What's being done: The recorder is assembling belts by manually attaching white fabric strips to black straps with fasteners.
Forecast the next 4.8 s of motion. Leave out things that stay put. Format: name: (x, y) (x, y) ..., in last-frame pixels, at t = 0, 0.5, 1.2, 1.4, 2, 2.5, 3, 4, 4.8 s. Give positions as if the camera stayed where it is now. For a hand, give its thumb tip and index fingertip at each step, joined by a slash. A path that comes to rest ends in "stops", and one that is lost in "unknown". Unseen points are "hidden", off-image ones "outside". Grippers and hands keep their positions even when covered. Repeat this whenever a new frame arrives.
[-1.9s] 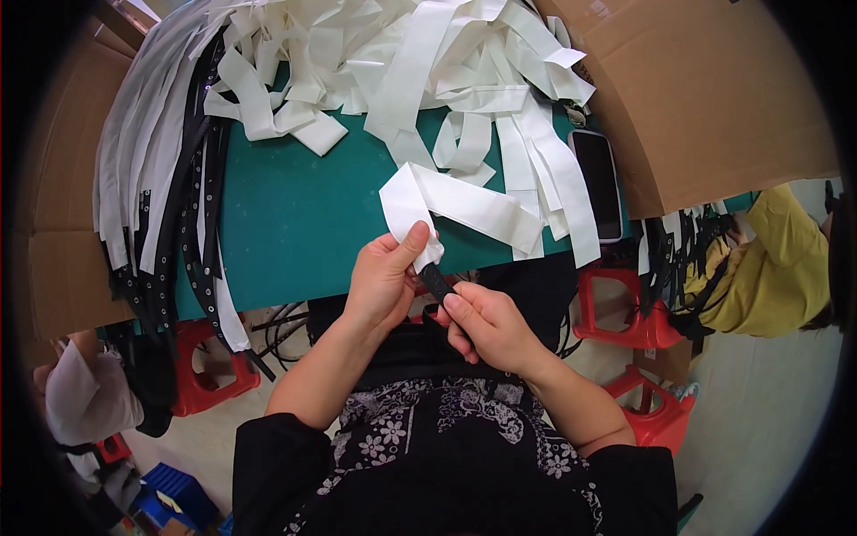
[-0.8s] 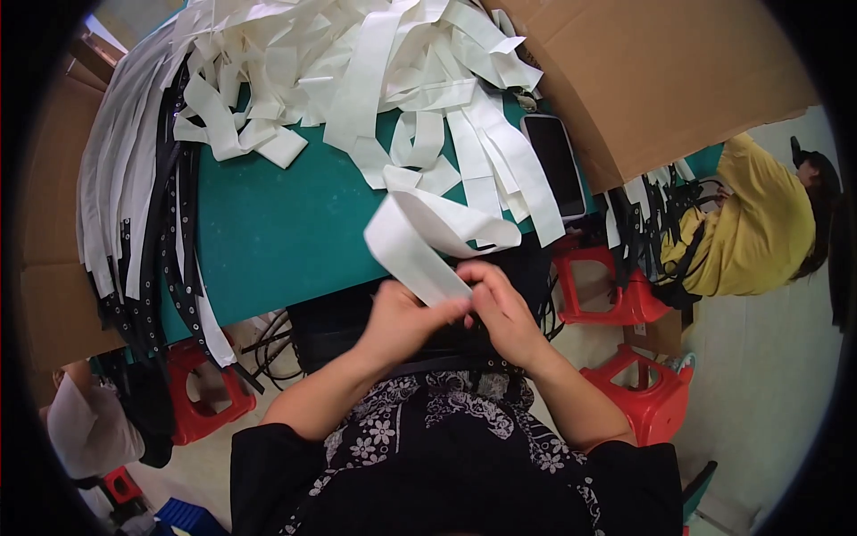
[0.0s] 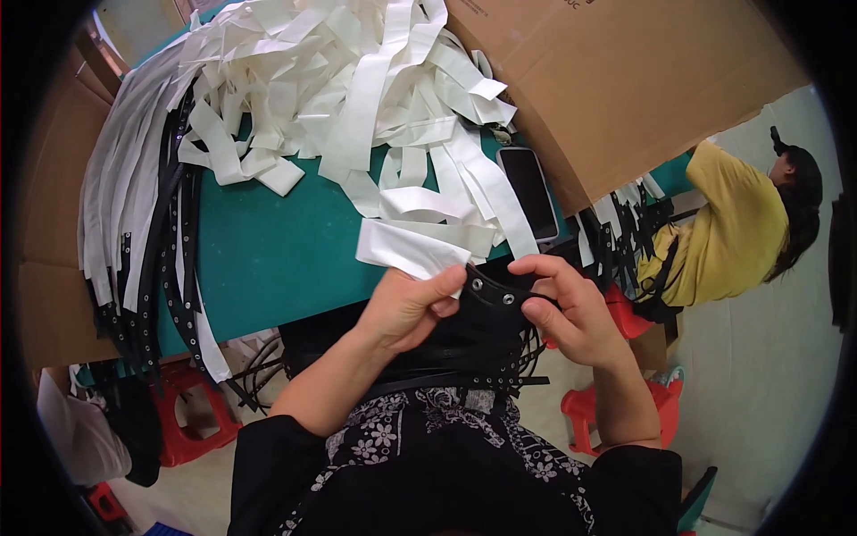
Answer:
black eyelet strap: (495, 293) (652, 336) (563, 373) (572, 370) (521, 346) (488, 329) (502, 314) (531, 302) (528, 307)
white fabric sleeve: (402, 241) (512, 311) (472, 363) (519, 360) (448, 307) (421, 306) (430, 302) (439, 299) (452, 303)
left hand: (459, 265)/(458, 244) (694, 387)/(684, 396) (599, 416)/(615, 409) (488, 316)/(504, 317) (447, 309)/(460, 327) (444, 302)/(448, 307) (452, 295)/(453, 302) (459, 288)/(463, 301) (493, 293)/(495, 301)
right hand: (529, 303)/(517, 268) (706, 381)/(695, 361) (616, 398)/(612, 390) (626, 382)/(627, 381) (476, 317)/(480, 322) (511, 343)/(519, 357) (535, 324)/(545, 335) (589, 303)/(604, 304) (548, 306)/(562, 312)

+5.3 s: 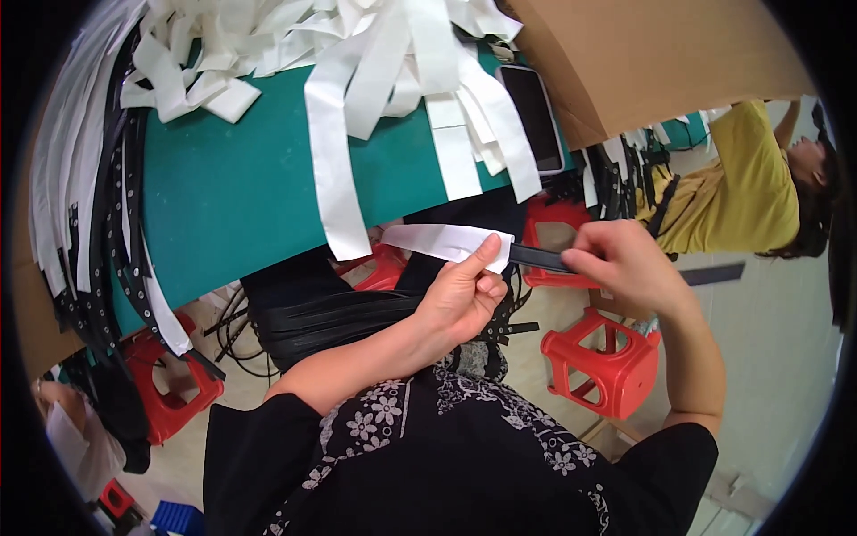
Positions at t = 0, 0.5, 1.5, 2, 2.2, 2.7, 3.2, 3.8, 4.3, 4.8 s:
black eyelet strap: (538, 257) (545, 253) hidden hidden hidden (49, 240) hidden hidden hidden hidden
white fabric sleeve: (439, 243) (446, 238) (440, 245) (525, 98) (141, 101) (51, 148) hidden hidden hidden hidden
black eyelet strap: hidden hidden hidden hidden hidden hidden hidden (367, 294) (421, 311) (409, 285)
left hand: (489, 236)/(489, 249) (488, 229)/(485, 240) (499, 255)/(500, 266) (394, 417)/(404, 379) (171, 438)/(175, 409) unknown
right hand: (571, 258)/(589, 268) (588, 271)/(596, 282) (477, 215)/(517, 227) unknown

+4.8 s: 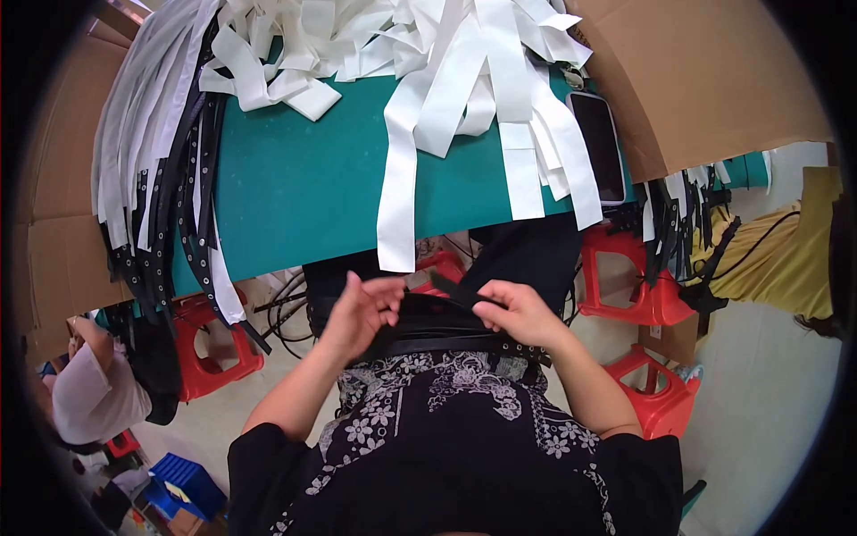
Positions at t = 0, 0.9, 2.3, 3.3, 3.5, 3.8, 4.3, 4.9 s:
black eyelet strap: (462, 295) (503, 244) (480, 270) (531, 306) (560, 325) (569, 326) (583, 327) (611, 359)
white fabric sleeve: (400, 161) (420, 156) (387, 145) (413, 181) (455, 201) (476, 201) (463, 189) (484, 187)
left hand: (348, 269)/(401, 282) (470, 253)/(480, 261) (443, 208)/(453, 229) (508, 273)/(506, 272) (552, 310)/(550, 301) (568, 330)/(565, 324) (559, 290)/(557, 287) (602, 343)/(596, 336)
right hand: (476, 309)/(476, 310) (485, 260)/(492, 249) (501, 288)/(498, 310) (544, 327)/(538, 318) (568, 317)/(560, 297) (579, 322)/(578, 291) (581, 332)/(586, 304) (598, 361)/(607, 327)

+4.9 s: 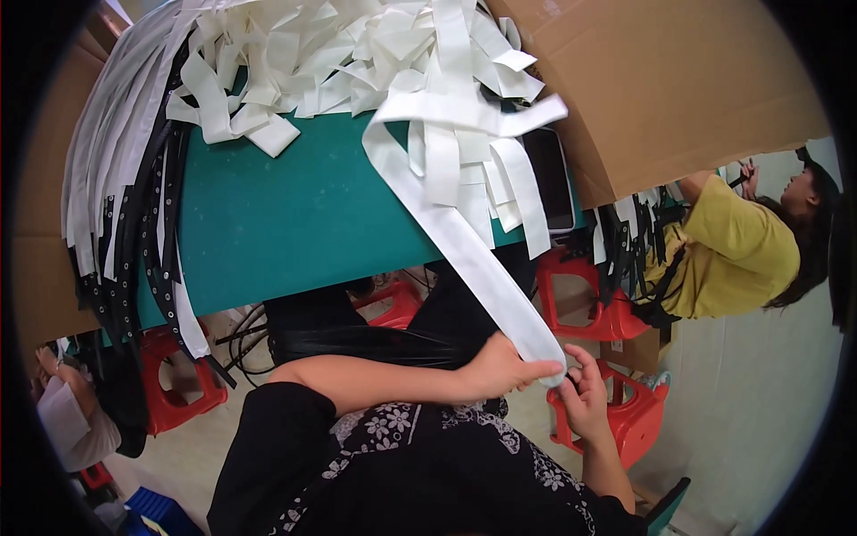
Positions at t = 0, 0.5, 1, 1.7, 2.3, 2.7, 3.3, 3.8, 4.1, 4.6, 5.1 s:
black eyelet strap: (569, 379) (555, 374) (555, 380) (565, 375) (571, 373) (547, 360) (487, 327) (503, 298) (527, 292) (511, 298) (494, 281)
white fabric sleeve: (439, 225) (441, 233) (427, 229) (413, 228) (480, 298) (511, 301) (442, 300) (428, 285) (456, 293) (444, 295) (484, 290)
left hand: (559, 365)/(553, 360) (546, 354)/(540, 354) (547, 354)/(541, 357) (546, 369)/(543, 363) (334, 213)/(372, 206) (392, 271)/(402, 275) (437, 298)/(456, 279) (423, 292)/(435, 275) (456, 297)/(464, 278) (437, 293)/(450, 275) (489, 286)/(488, 257)
right hand: (556, 382)/(563, 350) (569, 368)/(549, 351) (563, 388)/(558, 370) (555, 363)/(545, 355) (678, 385)/(673, 382) (606, 328)/(597, 328) (537, 341)/(532, 345) (575, 318)/(578, 321) (564, 293)/(580, 289) (569, 303)/(577, 318) (510, 281)/(535, 276)

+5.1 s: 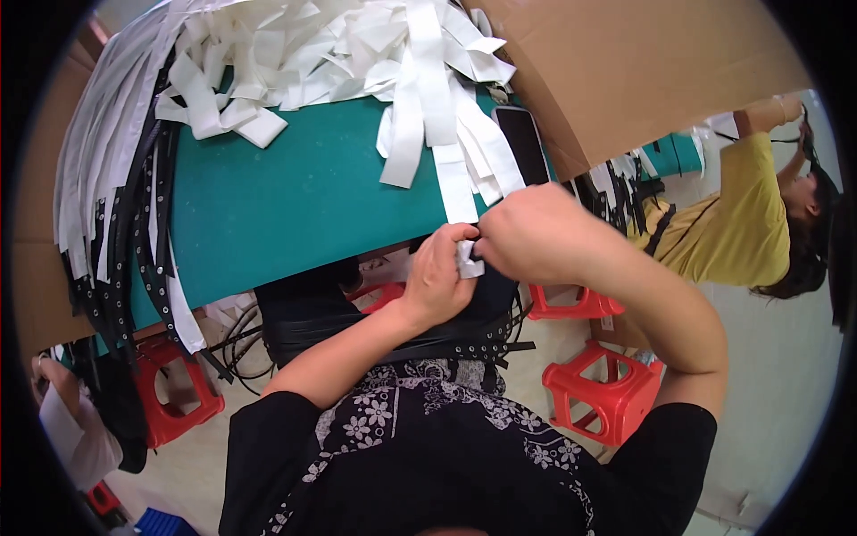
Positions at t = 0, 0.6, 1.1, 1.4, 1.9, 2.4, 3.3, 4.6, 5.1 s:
black eyelet strap: (477, 251) (325, 277) (77, 266) hidden hidden hidden hidden hidden hidden
white fabric sleeve: (467, 260) (266, 113) hidden hidden hidden hidden hidden hidden hidden
black eyelet strap: hidden hidden hidden hidden hidden hidden (431, 327) (466, 261) (425, 292)
white fabric sleeve: (406, 134) (406, 134) (406, 134) (408, 105) (414, 186) (320, 328) (367, 253) (405, 296) (412, 321)
left hand: (472, 259)/(468, 229) (258, 379)/(273, 353) unknown
right hand: (491, 248)/(516, 242) outside unknown

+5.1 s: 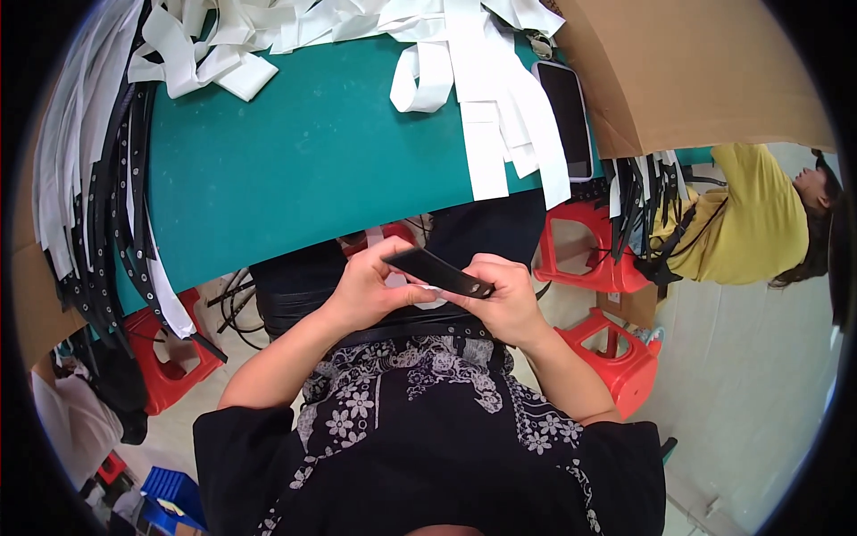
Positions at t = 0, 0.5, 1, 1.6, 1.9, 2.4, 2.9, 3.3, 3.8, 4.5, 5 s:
black eyelet strap: (442, 272) (453, 267) (513, 299) (515, 299) (515, 298) (508, 291) (499, 286) (520, 266) (525, 267) (600, 251) (669, 260)
white fabric sleeve: (422, 291) (424, 291) (421, 290) (422, 284) (421, 282) (435, 288) (471, 290) (442, 264) (462, 258) (543, 252) (486, 233)
left hand: (430, 292)/(418, 271) (440, 309)/(433, 290) (422, 295)/(422, 284) (420, 289)/(420, 281) (424, 288)/(422, 279) (430, 283)/(434, 278) (465, 289)/(468, 282) (442, 261)/(441, 259) (463, 249)/(466, 249) (546, 245)/(548, 241) (488, 224)/(500, 226)
right hand: (449, 296)/(450, 283) (447, 292)/(458, 285) (549, 308)/(550, 301) (547, 312)/(549, 307) (547, 312)/(549, 307) (547, 306)/(552, 304) (499, 296)/(503, 278) (567, 270)/(569, 267) (563, 273)/(555, 267) (592, 271)/(599, 265) (764, 275)/(779, 258)

